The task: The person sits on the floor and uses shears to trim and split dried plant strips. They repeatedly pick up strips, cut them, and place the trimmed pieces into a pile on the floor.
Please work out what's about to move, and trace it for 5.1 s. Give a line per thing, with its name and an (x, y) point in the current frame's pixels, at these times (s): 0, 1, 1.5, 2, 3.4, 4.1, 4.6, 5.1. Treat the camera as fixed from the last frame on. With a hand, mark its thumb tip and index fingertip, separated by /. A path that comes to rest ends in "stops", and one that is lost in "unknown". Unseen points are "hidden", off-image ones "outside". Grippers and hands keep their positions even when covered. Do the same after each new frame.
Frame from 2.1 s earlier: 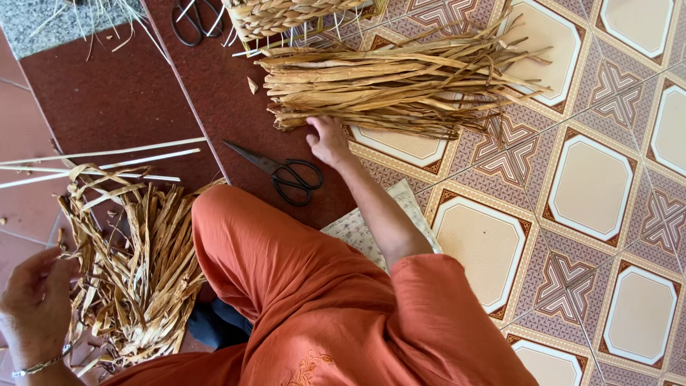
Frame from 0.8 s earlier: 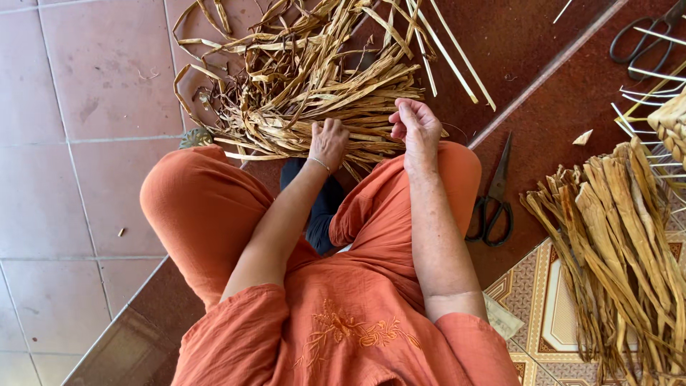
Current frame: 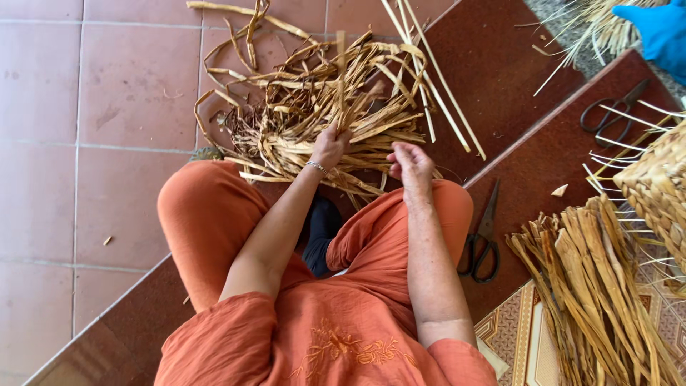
bunch of dried plant strips: (343, 102) (375, 140) (380, 145) (381, 151) (567, 159) (417, 129) (327, 90) (310, 96)
left hand: (354, 127)/(353, 129) (369, 151)/(371, 147) (377, 157)/(380, 147) (363, 163)/(379, 143) (324, 108)/(319, 101) (410, 145)/(421, 138) (337, 84)/(347, 88) (324, 79)/(323, 79)
right hand: (395, 144)/(394, 143) (411, 141)/(407, 136) (399, 143)/(395, 139) (431, 139)/(419, 144) outside (432, 123)/(419, 103) (487, 180)/(494, 169) (470, 250)/(495, 238)

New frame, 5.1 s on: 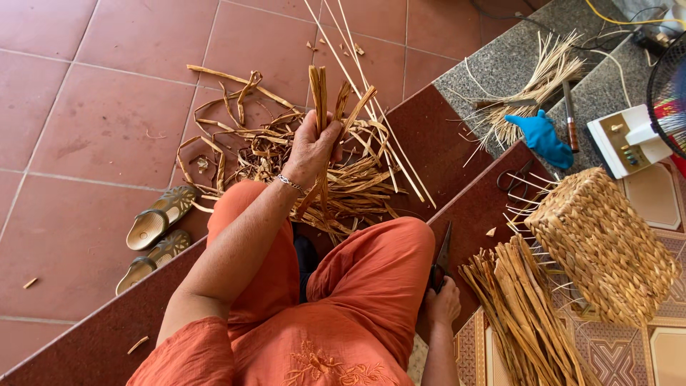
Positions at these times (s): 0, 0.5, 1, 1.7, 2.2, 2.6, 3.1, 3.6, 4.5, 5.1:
large black shears: (439, 264) (464, 243) (386, 190) (396, 181) (382, 200) (443, 178) (443, 181) (390, 196) (398, 196) (393, 204)
bunch of dried plant strips: (324, 134) (322, 128) (336, 142) (341, 144) (339, 151) (355, 162) (366, 170) (346, 151) (349, 154) (353, 155)
left hand: (337, 122)/(335, 124) (331, 121)/(337, 117) (349, 145)/(350, 139) (349, 146)/(353, 145) (355, 151)/(357, 145) (367, 173)/(367, 163) (373, 179)/(371, 172) (360, 151)/(364, 137) (362, 159)/(364, 157) (358, 156)/(367, 156)
right hand: (429, 286)/(449, 274) (451, 257)/(454, 235) (389, 201)/(370, 167) (386, 186)/(373, 170) (377, 205)/(364, 182) (387, 171)/(411, 160) (391, 173)/(413, 164) (379, 202)/(371, 182) (383, 200)/(369, 190) (381, 207)/(365, 190)

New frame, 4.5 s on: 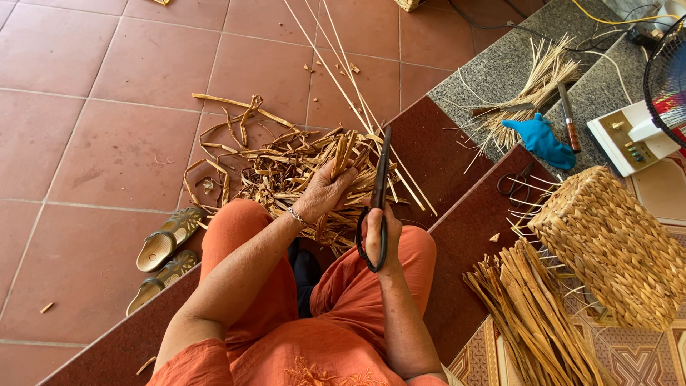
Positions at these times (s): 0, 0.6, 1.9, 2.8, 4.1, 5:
large black shears: (377, 202) (371, 208) (422, 183) (373, 201) (450, 268) (444, 278)
bunch of dried plant strips: (341, 166) (345, 167) (358, 185) (338, 167) (353, 171) (371, 190)
left hand: (353, 171)/(356, 169) (349, 168)/(360, 168) (366, 195)/(368, 182) (354, 171)/(354, 169) (364, 173)/(369, 174) (368, 190)/(381, 190)
right hand: (375, 209)/(364, 200) (373, 216)/(358, 201) (386, 182)/(405, 169) (377, 207)/(362, 190) (439, 282)/(463, 269) (382, 201)/(380, 189)

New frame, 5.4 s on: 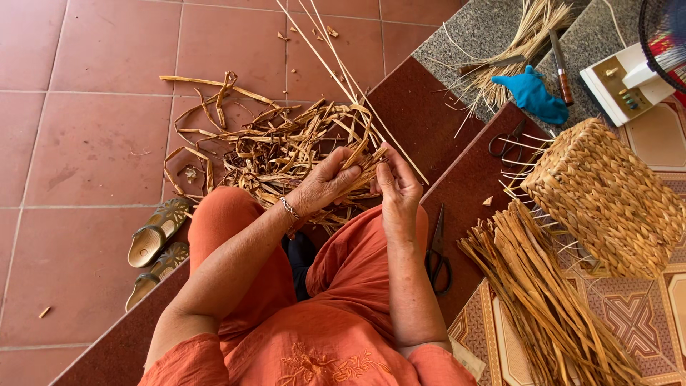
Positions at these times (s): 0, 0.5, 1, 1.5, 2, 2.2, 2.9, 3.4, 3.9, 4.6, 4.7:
large black shears: (436, 252) (436, 252) (436, 252) (436, 252) (436, 252) (436, 252) (436, 252) (436, 249) (433, 254) (382, 197) (372, 187)
bunch of dried plant strips: (359, 169) (359, 162) (371, 166) (359, 146) (315, 197) (309, 191) (288, 170) (276, 120) (280, 123) (295, 133) (292, 135)
left hand: (355, 170)/(360, 165) (357, 169)/(361, 162) (366, 186)/(364, 170) (322, 136)/(348, 160) (291, 113)/(303, 121) (281, 92)/(295, 103) (276, 49)/(291, 61) (307, 92)/(308, 107) (301, 114)/(305, 110) (310, 131)/(320, 126) (312, 136)/(322, 132)
right hand: (381, 169)/(379, 156) (367, 170)/(370, 162) (370, 167)/(371, 156) (376, 147)/(379, 143) (339, 269)/(334, 263) (346, 280)/(337, 275) (321, 290)/(315, 269) (433, 255)/(448, 248) (428, 272)/(447, 260) (394, 223)/(370, 192) (379, 211)/(360, 182)

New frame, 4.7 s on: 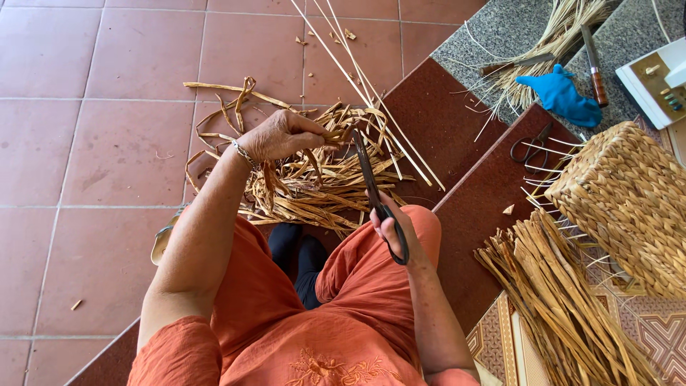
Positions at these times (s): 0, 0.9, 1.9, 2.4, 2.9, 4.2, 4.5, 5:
large black shears: (375, 199) (344, 227) (346, 191) (340, 187) (356, 184) (450, 254) (450, 261) (450, 261)
bunch of dried plant strips: (300, 143) (277, 120) (285, 139) (286, 141) (277, 130) (343, 116) (379, 146) (466, 204)
left hand: (320, 144)/(330, 139) (304, 117)/(310, 111) (292, 136)/(296, 145) (293, 139)/(300, 146) (284, 123)/(293, 129) (354, 119)/(361, 101) (387, 158)/(398, 144) (387, 177)/(399, 156)
right hand: (387, 221)/(370, 190) (369, 244)/(329, 232) (377, 204)/(325, 186) (378, 194)/(317, 187) (370, 189)/(337, 183) (445, 261)/(460, 254) (372, 200)/(383, 173) (503, 210)/(497, 208)

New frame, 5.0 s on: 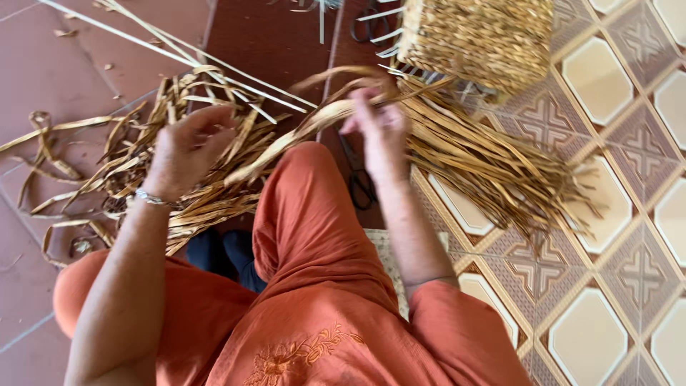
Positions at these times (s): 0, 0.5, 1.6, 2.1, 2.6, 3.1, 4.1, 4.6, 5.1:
bunch of dried plant strips: (327, 116) (489, 168) hidden hidden hidden hidden hidden hidden hidden
bunch of dried plant strips: hidden hidden hidden hidden (230, 189) (239, 183) (226, 203) (212, 208) (228, 201)
left hand: (235, 137)/(232, 108) (244, 136)/(246, 124) (224, 193)/(225, 192) (220, 224)/(220, 220) (246, 210)/(232, 204) (253, 222)/(246, 213) (200, 198)/(204, 189) (182, 204)/(191, 196) (224, 199)/(222, 192)
right hand: (359, 101)/(355, 102) (538, 170)/(534, 174) (376, 142)/(375, 141) (246, 189)/(243, 190) (226, 183)/(223, 191) (243, 182)/(237, 182) (240, 207)/(226, 195) (239, 218)/(233, 218) (236, 183)/(225, 187)

